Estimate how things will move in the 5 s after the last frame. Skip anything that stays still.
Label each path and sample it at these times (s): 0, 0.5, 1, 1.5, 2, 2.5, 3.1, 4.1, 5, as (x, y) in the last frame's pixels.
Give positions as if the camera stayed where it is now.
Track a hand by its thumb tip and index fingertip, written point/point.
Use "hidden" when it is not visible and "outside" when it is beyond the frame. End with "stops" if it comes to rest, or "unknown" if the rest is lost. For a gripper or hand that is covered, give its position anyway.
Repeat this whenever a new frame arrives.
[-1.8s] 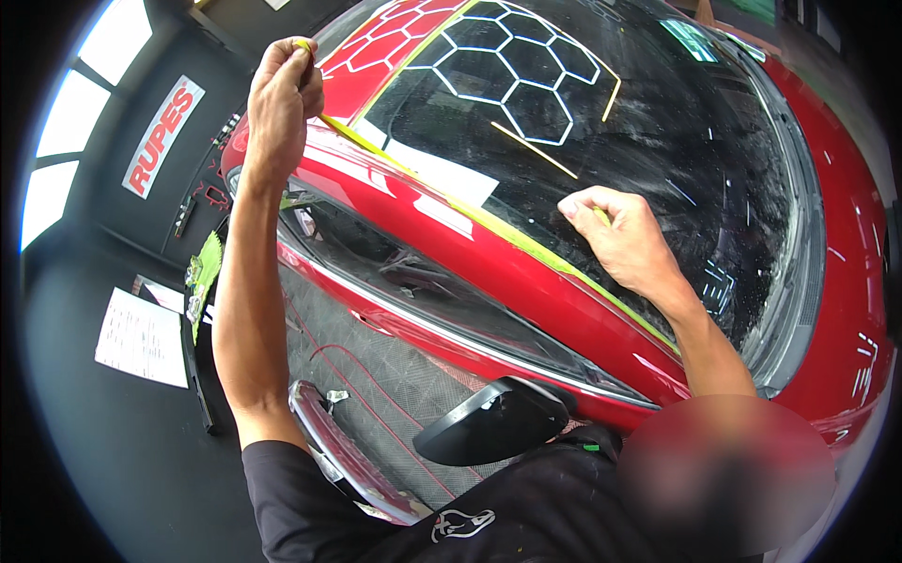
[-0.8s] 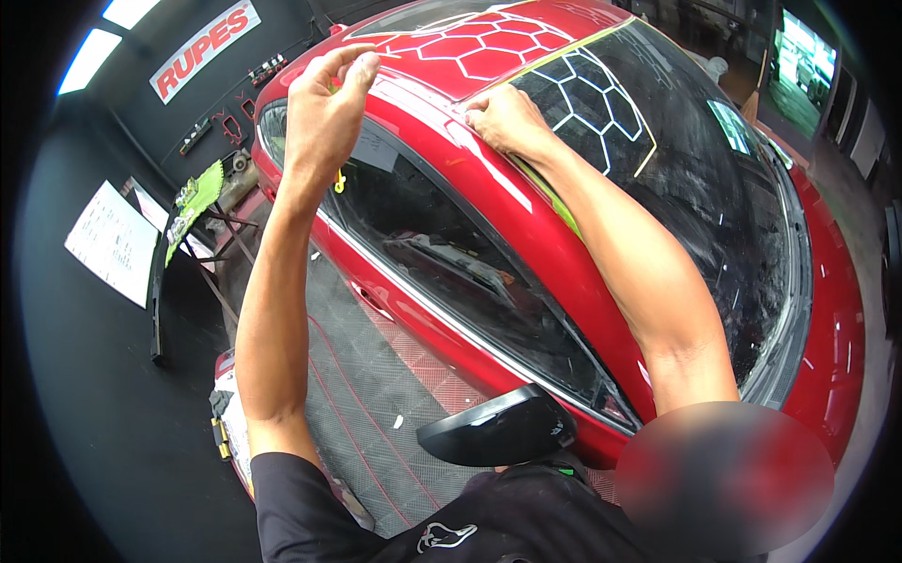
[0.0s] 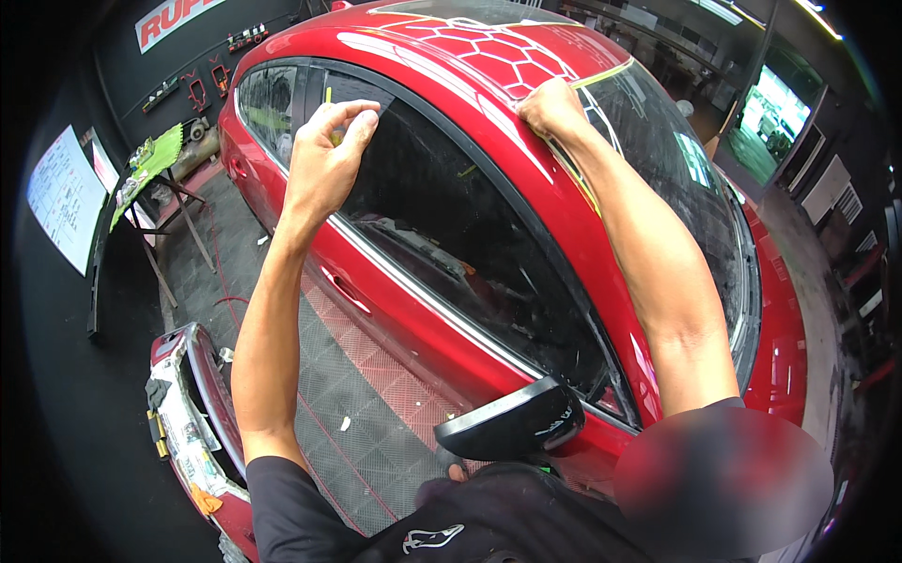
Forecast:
thin yellow masking tape strip: (368, 124) (344, 160) hidden hidden hidden (425, 191) (421, 210) (407, 233) (402, 246)
left hand: (369, 119)/(372, 110) (376, 141)/(380, 134) (379, 163)/(384, 155) (409, 160)/(411, 154) (439, 174)/(437, 166) (459, 186)/(458, 179) (456, 203)/(457, 196) (436, 228)/(436, 221) (432, 234)/(431, 226)
right hand: (518, 106)/(527, 118) (519, 104)/(524, 113) (516, 103)/(528, 118) (533, 109)/(533, 108) (517, 120)/(508, 111) (518, 120)/(510, 109) (523, 119)/(513, 114) (521, 119)/(511, 112) (529, 121)/(525, 122)

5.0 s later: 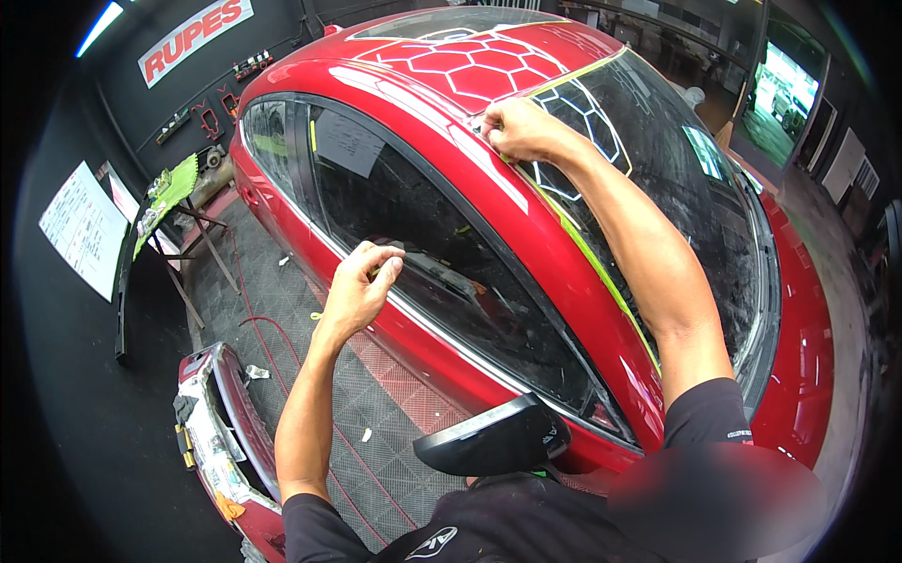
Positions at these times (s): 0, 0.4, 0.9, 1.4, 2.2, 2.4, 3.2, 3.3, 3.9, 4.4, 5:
thin yellow masking tape strip: (374, 274) (443, 183) (384, 320) (356, 398) hidden hidden (392, 463) (393, 463) (398, 461) hidden hidden
left hand: (400, 261)/(401, 253) (469, 176)/(465, 151) (452, 218)/(448, 234) (369, 382)/(365, 395) (397, 437)/(397, 448) (398, 442)/(397, 452) (400, 449)/(399, 460) stops
right hand: (493, 135)/(489, 137) (482, 162)/(478, 170) (499, 134)/(502, 133) (489, 135)/(487, 137) (495, 134)/(488, 135) (495, 132)/(490, 132) (496, 130)/(496, 133) (498, 131)/(498, 132) (493, 137)/(498, 131) (492, 130)/(491, 129) (480, 131)/(492, 139)

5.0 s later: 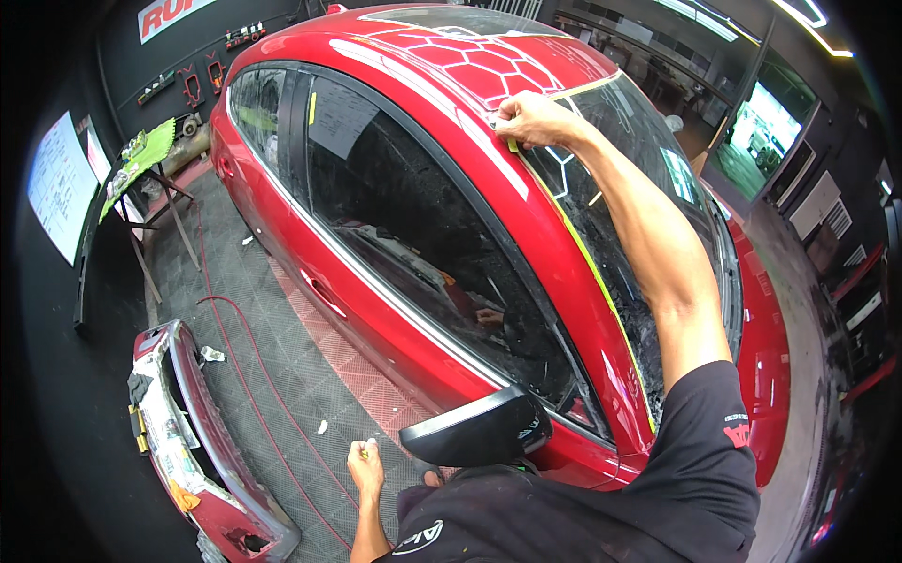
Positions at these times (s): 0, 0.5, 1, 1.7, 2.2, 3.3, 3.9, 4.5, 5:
thin yellow masking tape strip: hidden hidden hidden (398, 272) (423, 168) (525, 134) hidden hidden hidden
yellow-green masking tape with red film edge: (585, 256) (585, 256) (585, 256) (585, 256) (588, 277) (600, 258) (616, 255) (653, 278) (653, 335)
left hand: (371, 440)/(371, 452) (371, 436)/(370, 448) (358, 422)/(358, 435) (428, 258)/(423, 241) (539, 182)/(518, 164) (616, 181)/(592, 173) (690, 207)/(666, 186) (749, 240)/(742, 167) (625, 355)/(625, 345)
right hand: (494, 126)/(503, 136) (506, 128)/(506, 132) (502, 126)/(511, 135) (538, 135)/(533, 144) (568, 149)/(559, 155) (593, 208)/(578, 209) (595, 271)/(586, 270) (669, 316)/(660, 316) (720, 341)/(710, 338)

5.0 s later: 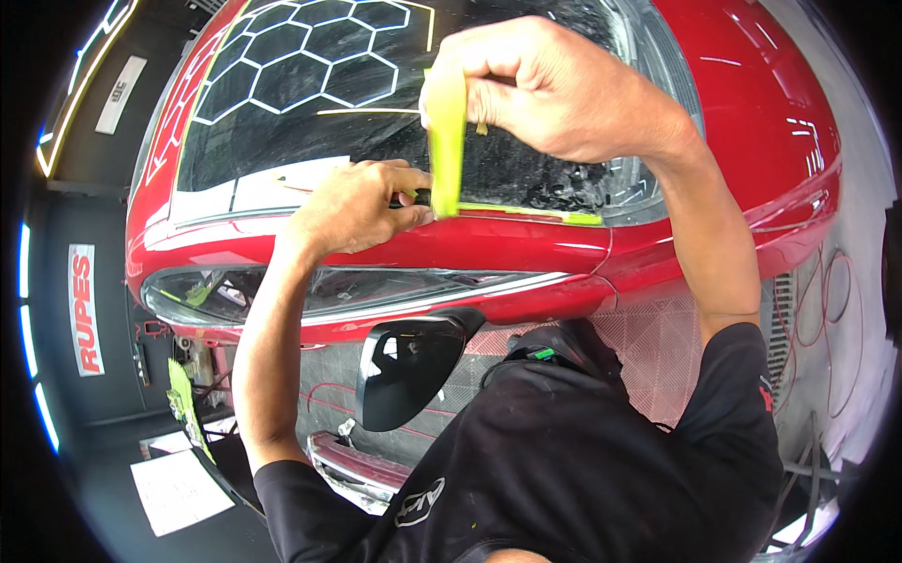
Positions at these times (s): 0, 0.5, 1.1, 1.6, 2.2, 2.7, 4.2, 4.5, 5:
yellow-green masking tape with red film edge: (445, 148) (535, 111) (574, 148) (595, 103) (594, 29) (535, 123) (477, 158) (477, 152) (470, 171)
left hand: (425, 212)/(427, 194) (525, 171)/(516, 163) (608, 121)/(600, 118) (636, 71)/(627, 69) outside (535, 20)/outside (590, 217)/(582, 205) (584, 215)/(589, 211) (582, 217)/(586, 217)
right hand: (450, 99)/(437, 112) (651, 6)/(618, 14) (594, 177)/(581, 160) (594, 115)/(585, 131) (659, 15)/(594, 12) (574, 83)/(579, 31) (612, 217)/(609, 212) stops

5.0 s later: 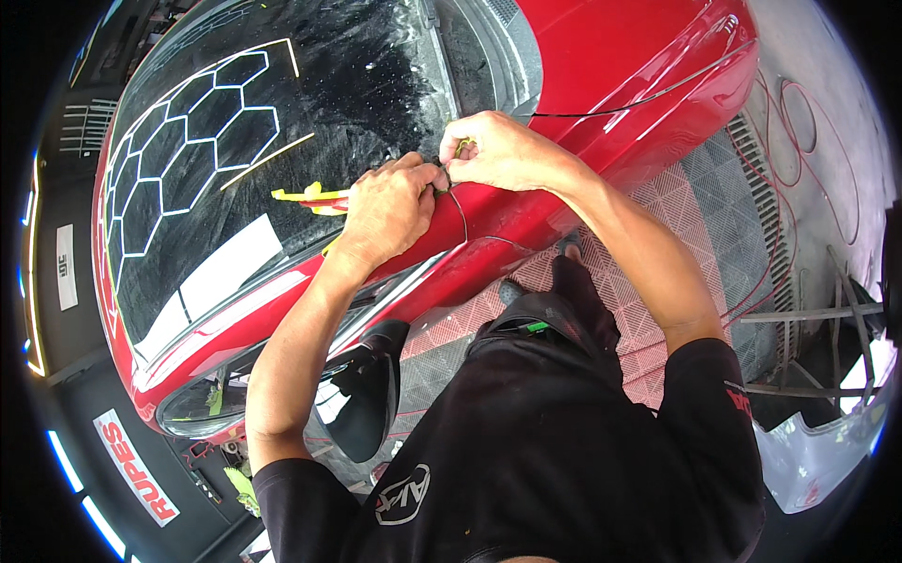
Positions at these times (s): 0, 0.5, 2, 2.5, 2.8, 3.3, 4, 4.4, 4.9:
yellow-green masking tape with red film edge: (323, 200) (303, 229) (387, 381) (380, 378) (379, 373) (379, 371) (381, 372) (386, 375) (386, 378)
left hand: (428, 190)/(434, 187) (402, 189)/(406, 184) (448, 350)/(447, 337) (436, 342)/(435, 326) (432, 333)/(432, 319) (431, 330)/(432, 315) (428, 331)/(428, 317) (436, 336)/(434, 321) (428, 335)/(426, 323)
right hand: (455, 171)/(454, 163) (449, 182)/(455, 178) (466, 172)/(460, 169) (475, 177)/(462, 173) (468, 176)/(463, 169) (468, 169)/(476, 164) (477, 166)/(478, 161) (471, 169)/(471, 168) (471, 171)/(468, 163)

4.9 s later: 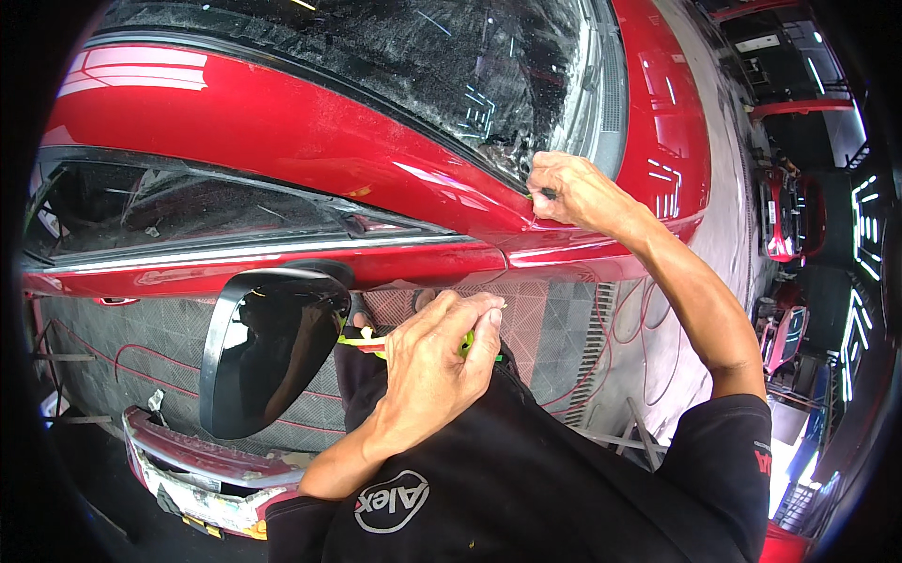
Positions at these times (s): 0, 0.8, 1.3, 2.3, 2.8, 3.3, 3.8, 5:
yellow-green masking tape with red film edge: (372, 342) (377, 331) (379, 327) (391, 319) (401, 329) (406, 336) (402, 332) (399, 338)
left hand: (491, 315)/(496, 302) (490, 299)/(491, 285) (491, 294)/(492, 281) (500, 289)/(500, 278) (508, 300)/(504, 291) (510, 307)/(506, 297) (507, 301)/(504, 290) (502, 302)/(493, 273)
right hand: (542, 201)/(548, 195) (539, 203)/(552, 198) (541, 205)/(551, 198) (540, 205)/(547, 201) (524, 191)/(535, 192) (530, 198)/(532, 196) (533, 200)/(530, 195) (547, 217)/(532, 200)

